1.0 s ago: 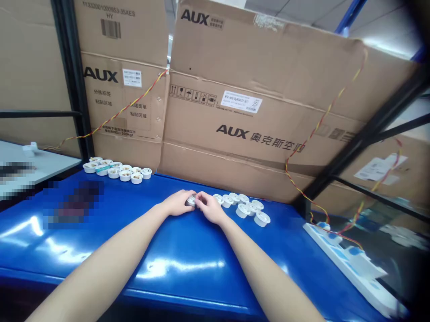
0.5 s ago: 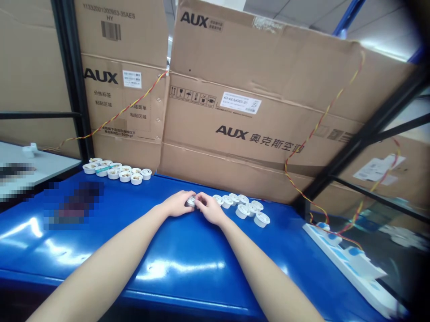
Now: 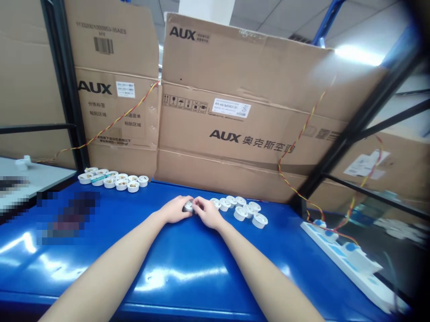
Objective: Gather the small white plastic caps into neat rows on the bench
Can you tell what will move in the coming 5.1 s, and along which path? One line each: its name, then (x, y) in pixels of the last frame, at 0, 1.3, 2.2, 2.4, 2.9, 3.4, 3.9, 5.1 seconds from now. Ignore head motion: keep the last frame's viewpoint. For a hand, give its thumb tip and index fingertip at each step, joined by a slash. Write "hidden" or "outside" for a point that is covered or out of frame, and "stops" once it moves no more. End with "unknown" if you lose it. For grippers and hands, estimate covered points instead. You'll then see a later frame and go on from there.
small white plastic cap: (189, 206) (182, 197) (178, 192) (178, 192) (179, 194) (179, 194) (181, 191) (186, 184)
small white plastic cap: (214, 203) (214, 203) (200, 201) (199, 201) (197, 202) (197, 199) (197, 192) (196, 186)
small white plastic cap: (224, 205) (224, 205) (224, 205) (224, 205) (224, 205) (224, 205) (224, 205) (188, 197)
small white plastic cap: (230, 200) (230, 200) (230, 200) (230, 200) (230, 200) (230, 200) (230, 200) (207, 201)
left hand: (191, 213)/(195, 203) (183, 203)/(184, 195) (177, 197)/(176, 192) (179, 198)/(176, 193) (181, 198)/(177, 194) (181, 199)/(178, 193) (182, 199)/(181, 200) (185, 205)/(190, 192)
right hand: (193, 205)/(194, 209) (193, 215)/(191, 217) (196, 207)/(197, 194) (195, 206)/(197, 197) (200, 205)/(194, 197) (196, 206)/(196, 194) (195, 205)/(195, 200) (199, 206)/(202, 191)

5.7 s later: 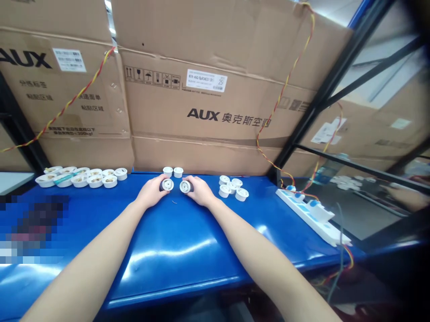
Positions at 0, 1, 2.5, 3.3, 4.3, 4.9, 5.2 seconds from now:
small white plastic cap: (167, 185) (157, 181) (158, 170) stops
small white plastic cap: (185, 186) (192, 182) (189, 171) stops
small white plastic cap: (224, 181) (224, 181) hidden (187, 182) (191, 179) stops
small white plastic cap: (224, 191) (224, 191) (224, 191) (166, 180) (157, 178) stops
left hand: (168, 191)/(170, 179) (161, 185)/(155, 192) (171, 191)/(180, 188) (163, 185)/(172, 176) (163, 186)/(162, 184) (194, 209)/(195, 193) (188, 210)/(191, 197)
right hand: (186, 193)/(182, 181) (188, 186)/(194, 191) (190, 192)/(194, 177) (189, 184)/(181, 179) (188, 187)/(189, 186) (219, 184)/(228, 179) (213, 185)/(217, 180)

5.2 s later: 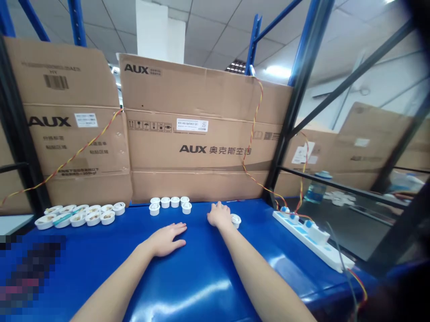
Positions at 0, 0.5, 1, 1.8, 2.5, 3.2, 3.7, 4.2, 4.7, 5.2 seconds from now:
small white plastic cap: hidden hidden hidden (182, 216) (179, 216) (175, 208) stops
small white plastic cap: (236, 220) (236, 220) (236, 220) (236, 220) (236, 220) (236, 220) (212, 220) (187, 220) (177, 218) (179, 215)
left hand: (185, 243)/(188, 227) (184, 243)/(190, 230) (173, 223)/(176, 210) (162, 220)/(172, 209) (163, 220)/(160, 209) (176, 230)/(178, 218) (181, 236)/(184, 228) (179, 237)/(182, 231) (168, 217)/(172, 220) (167, 225)/(176, 220)
right hand: (209, 213)/(213, 207) (203, 220)/(198, 209) (181, 226)/(171, 215) (186, 221)/(179, 212) (180, 221)/(185, 218) (204, 207)/(211, 199) (200, 214)/(208, 202) (188, 230)/(186, 214) (188, 221)/(179, 212) (187, 216)/(177, 214)

